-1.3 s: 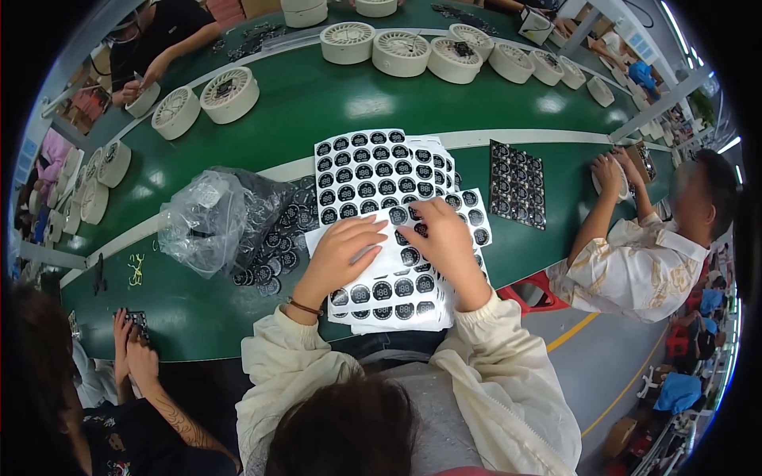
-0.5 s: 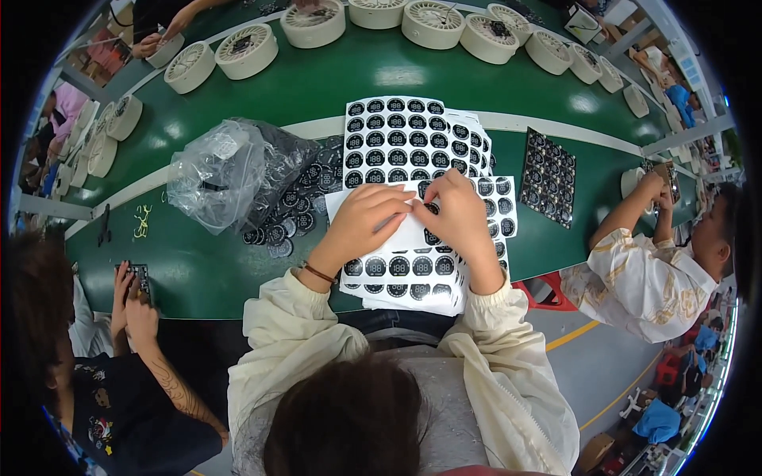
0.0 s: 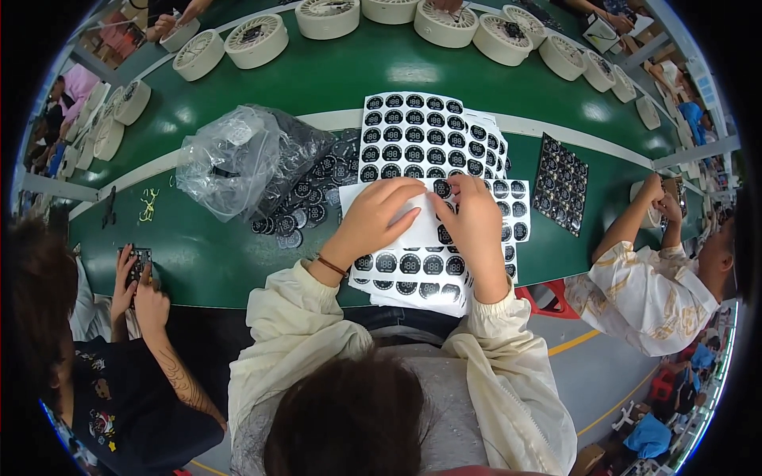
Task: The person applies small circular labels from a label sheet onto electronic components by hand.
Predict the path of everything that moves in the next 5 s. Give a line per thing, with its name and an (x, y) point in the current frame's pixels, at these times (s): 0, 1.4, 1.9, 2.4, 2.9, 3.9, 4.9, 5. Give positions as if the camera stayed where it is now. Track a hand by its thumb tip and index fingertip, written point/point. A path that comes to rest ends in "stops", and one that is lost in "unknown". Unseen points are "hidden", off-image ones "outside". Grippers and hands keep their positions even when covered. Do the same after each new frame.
round black printed label: (442, 188) (446, 184) (444, 183) (454, 184) (470, 167) (433, 174) hidden hidden
small dark round component: hidden hidden (226, 171) (251, 158) (402, 148) (416, 176) (419, 184) (419, 183)
left hand: (414, 213)/(422, 192) (239, 171)/(233, 158) (229, 170)/(222, 166) (254, 166)/(242, 145) (401, 154)/(397, 141) (418, 195)/(411, 161) stops
right hand: (435, 197)/(454, 184) (454, 188)/(459, 182) (453, 189)/(458, 183) (462, 187)/(467, 180) (467, 177)/(478, 164) (441, 173)/(450, 161) unknown

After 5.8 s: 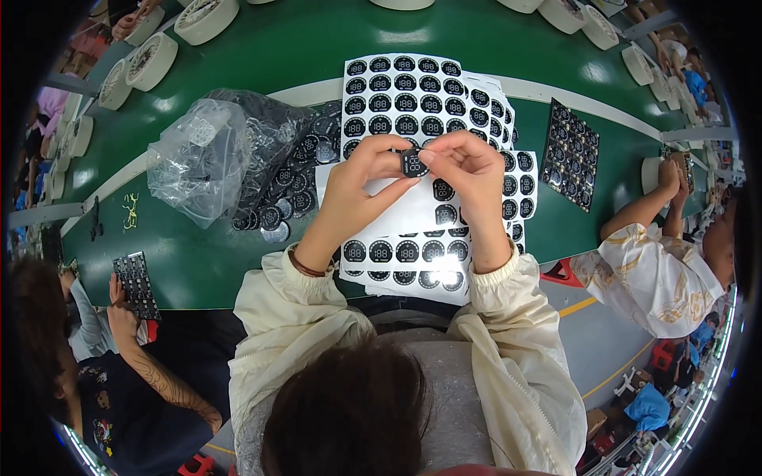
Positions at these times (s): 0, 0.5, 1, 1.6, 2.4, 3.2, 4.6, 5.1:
round black printed label: (414, 163) (412, 164) (410, 165) (410, 164) (278, 167) hidden hidden hidden
small dark round component: (412, 163) (411, 164) (410, 165) (410, 164) (278, 167) hidden hidden hidden
round black printed label: (442, 190) (442, 190) (442, 190) (442, 190) (442, 190) (441, 188) (446, 182) (469, 187)
small dark round component: hidden hidden hidden hidden hidden hidden (193, 188) (407, 198)
small dark round component: hidden hidden hidden hidden hidden hidden (192, 197) (417, 216)
right hand: (424, 157)/(429, 148) (421, 159)/(428, 151) (418, 160)/(424, 154) (417, 157)/(430, 151) (454, 180)/(462, 165) (442, 195)/(452, 178) (449, 189)/(457, 182) (474, 196)/(485, 187)

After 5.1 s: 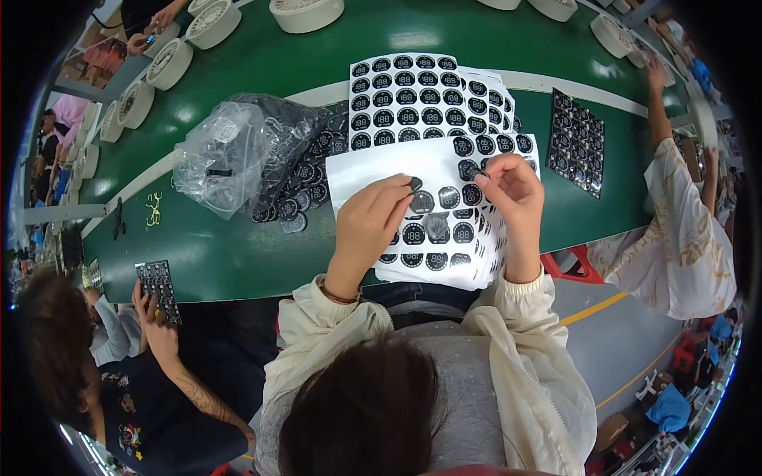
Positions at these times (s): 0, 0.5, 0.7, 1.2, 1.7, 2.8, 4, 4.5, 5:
round black printed label: (470, 170) (458, 186) (457, 184) (455, 186) (454, 189) (452, 193) (434, 196) stops
small dark round component: (414, 184) (414, 191) (413, 194) (409, 191) (409, 191) (409, 190) (430, 198) stops
left hand: (405, 198)/(405, 190) (400, 202)/(408, 188) (412, 217)/(419, 198) (380, 221)/(364, 195) (214, 171)/(202, 162) (407, 204)/(398, 175) (428, 215)/(428, 181) stops
right hand: (478, 181)/(488, 171) (460, 193)/(472, 181) (458, 190)/(469, 178) (460, 190)/(468, 182) (457, 194)/(468, 184) (453, 196)/(462, 187) (444, 199)/(451, 191) stops

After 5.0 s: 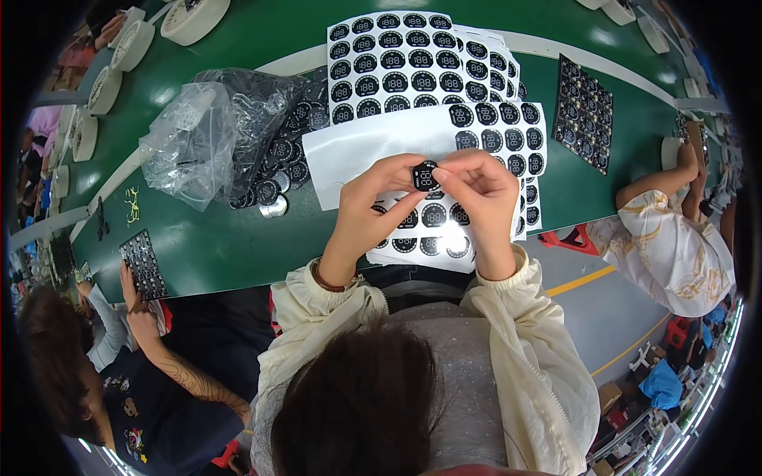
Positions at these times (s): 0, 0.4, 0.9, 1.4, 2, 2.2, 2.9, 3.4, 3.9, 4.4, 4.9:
round black printed label: (425, 176) (425, 177) (423, 179) (420, 183) (418, 180) (302, 150) hidden hidden hidden hidden hidden
small dark round component: (424, 176) (424, 177) (423, 179) (421, 183) (418, 180) (302, 151) hidden hidden hidden hidden hidden
small dark round component: (414, 178) (414, 178) (414, 178) (414, 178) (414, 178) (414, 178) (407, 187) (428, 214) (414, 178) stops
left hand: (419, 194)/(418, 157) (420, 195)/(419, 158) (422, 197)/(418, 160) (419, 201)/(413, 164) (408, 193)/(401, 161) (317, 171)/(297, 145) (378, 190)/(381, 166) (417, 232)/(429, 192) (420, 197)/(403, 164) stops
right hand: (439, 177)/(445, 168) (436, 178)/(443, 168) (433, 179)/(439, 170) (437, 167)/(447, 158) (434, 172)/(435, 165) (437, 168)/(437, 158) (420, 197)/(426, 185) (438, 223)/(443, 218) (450, 186)/(458, 159) (447, 187)/(456, 165) (445, 188)/(457, 166)

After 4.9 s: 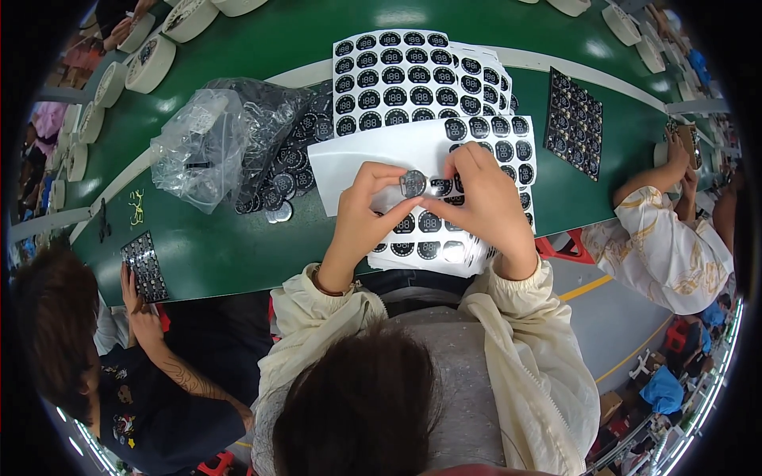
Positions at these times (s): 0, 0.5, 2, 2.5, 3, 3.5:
round black printed label: (441, 187) (427, 186) (412, 186) stops
right hand: (443, 195)/(454, 174) (431, 188)/(431, 171) (422, 186)/(429, 179) (420, 185)/(427, 180) unknown

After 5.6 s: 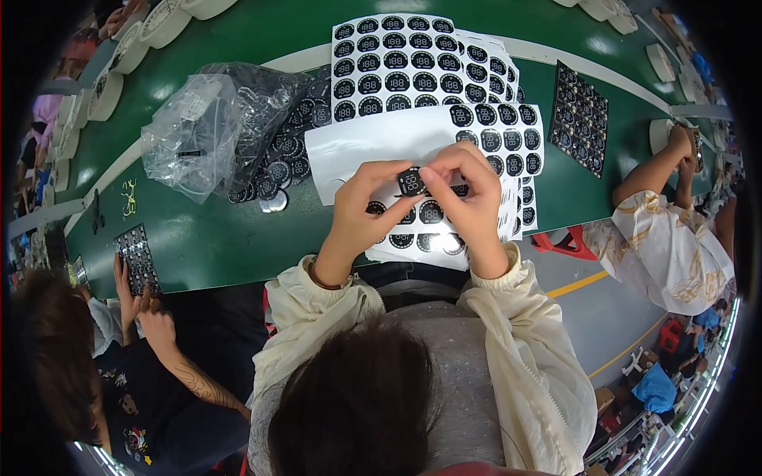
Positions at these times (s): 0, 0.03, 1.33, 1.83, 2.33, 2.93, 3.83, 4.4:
left hand: (415, 198)/(404, 164) (415, 199)/(406, 165) (370, 171)/(365, 132) (381, 173)/(381, 135) unknown
right hand: (422, 175)/(431, 170) (422, 175)/(430, 171) (417, 173)/(419, 175) (328, 393)/(289, 363) (269, 419)/(272, 401) outside/(371, 474) (450, 126)/(474, 113) (465, 123)/(475, 119)

